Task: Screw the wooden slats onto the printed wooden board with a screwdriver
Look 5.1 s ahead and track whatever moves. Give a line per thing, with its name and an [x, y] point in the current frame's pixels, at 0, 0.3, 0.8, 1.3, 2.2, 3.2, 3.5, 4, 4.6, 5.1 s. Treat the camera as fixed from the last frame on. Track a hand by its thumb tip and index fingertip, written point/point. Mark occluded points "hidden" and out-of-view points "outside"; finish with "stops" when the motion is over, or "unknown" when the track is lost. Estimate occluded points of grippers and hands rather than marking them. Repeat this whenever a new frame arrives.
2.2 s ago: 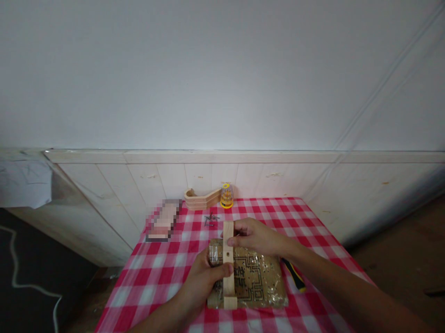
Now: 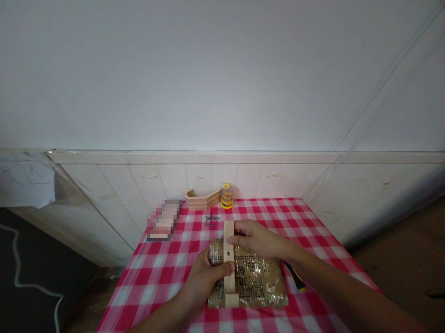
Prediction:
printed wooden board in plastic wrap: [248, 276] [248, 276] [248, 275] [248, 276] [256, 286] [254, 284] [253, 283] [253, 288] [253, 289] [253, 284]
curved wooden slat: [229, 262] [229, 262] [229, 262] [229, 262] [232, 273] stops
left hand: [237, 263]/[231, 250] [238, 264]/[232, 251] [238, 263]/[232, 249] [238, 263]/[231, 250] [239, 284]/[242, 264] [237, 288]/[241, 267] stops
right hand: [228, 241]/[229, 243] [228, 241]/[230, 243] [228, 241]/[229, 244] [228, 241]/[230, 243] [227, 220]/[223, 222] [218, 222]/[217, 224] [225, 219]/[225, 222] [242, 231]/[242, 232] [246, 237]/[246, 238] [229, 228]/[228, 224]

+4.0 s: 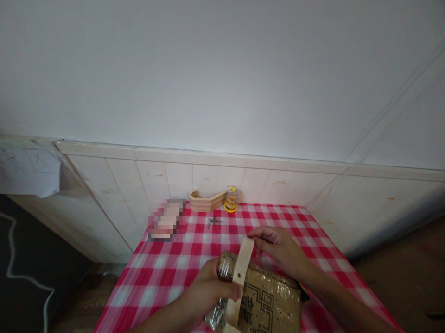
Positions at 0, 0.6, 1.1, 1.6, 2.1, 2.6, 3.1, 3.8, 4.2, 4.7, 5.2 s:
printed wooden board in plastic wrap: [259, 298] [260, 300] [259, 294] [257, 297] [256, 271] [255, 268] [255, 265] [255, 264] [255, 263] [252, 260] [253, 259]
small metal screw: hidden hidden hidden [266, 242] [247, 286] [240, 278] [239, 274] [240, 275] [239, 273] stops
left hand: [244, 295]/[246, 274] [244, 295]/[244, 276] [242, 295]/[242, 274] [245, 294]/[246, 274] [247, 290]/[241, 264] [246, 291]/[239, 263] [245, 288]/[240, 263] stops
right hand: [249, 237]/[248, 238] [253, 244]/[252, 245] [233, 232]/[232, 228] [264, 246]/[265, 249] [251, 290]/[249, 292] [242, 281]/[242, 292] [238, 274]/[241, 285] [239, 274]/[241, 286] [238, 270]/[241, 283] [237, 267]/[239, 277] [237, 267]/[239, 279]

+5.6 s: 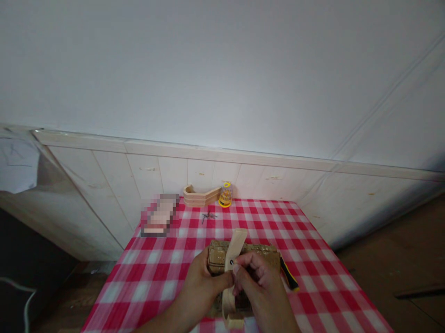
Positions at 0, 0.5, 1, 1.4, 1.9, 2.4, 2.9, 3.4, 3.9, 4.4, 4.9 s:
printed wooden board in plastic wrap: [248, 251] [248, 264] [245, 287] [238, 288] [237, 286] [243, 287] [232, 294] [235, 313] stops
curved wooden slat: [229, 269] [231, 266] [227, 257] [237, 262] [238, 264] [234, 255] [233, 267] stops
yellow and black screwdriver: [288, 276] [288, 276] [288, 276] [288, 276] [285, 267] [303, 229] [254, 231] [260, 256] [256, 262] stops
small metal screw: [232, 263] [234, 258] [231, 249] [243, 259] [243, 261] [239, 249] [239, 262] [241, 265] [242, 271] stops
left hand: [242, 276]/[234, 257] [242, 270]/[236, 257] [233, 268]/[239, 251] [235, 271]/[244, 264] [236, 273]/[244, 264] [232, 263]/[239, 257] [231, 274]/[240, 260] [234, 279]/[242, 271] stops
right hand: [233, 259]/[234, 271] [235, 254]/[234, 257] [301, 269]/[293, 267] [308, 284]/[300, 287] [291, 279]/[286, 273] [295, 228]/[294, 226] [257, 232]/[261, 214] [260, 256]/[270, 241] [256, 264]/[260, 247] [257, 265]/[262, 249] [259, 264]/[263, 244]

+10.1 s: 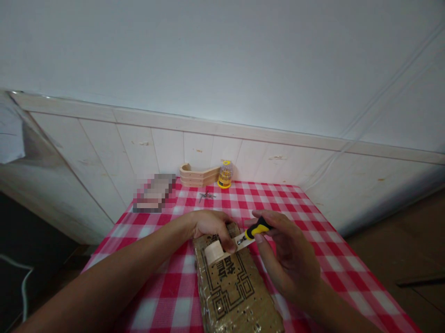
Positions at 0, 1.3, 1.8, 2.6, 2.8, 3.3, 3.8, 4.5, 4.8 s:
right hand: [262, 237]/[265, 216] [256, 234]/[261, 214] [259, 236]/[263, 213] [260, 237]/[260, 212] [257, 234]/[259, 212] [255, 234]/[260, 210] [258, 232]/[264, 206] [258, 238]/[260, 213] [256, 234]/[259, 210]

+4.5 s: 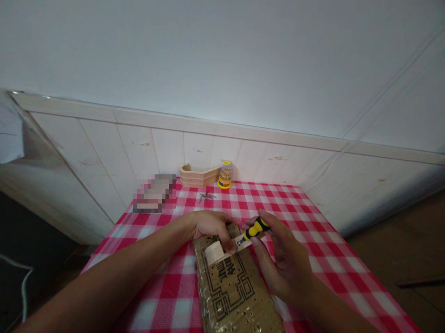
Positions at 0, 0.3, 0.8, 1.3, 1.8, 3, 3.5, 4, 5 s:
right hand: [259, 239]/[261, 214] [257, 235]/[260, 211] [260, 238]/[262, 212] [256, 235]/[261, 211] [255, 236]/[263, 213] [258, 233]/[266, 207] stops

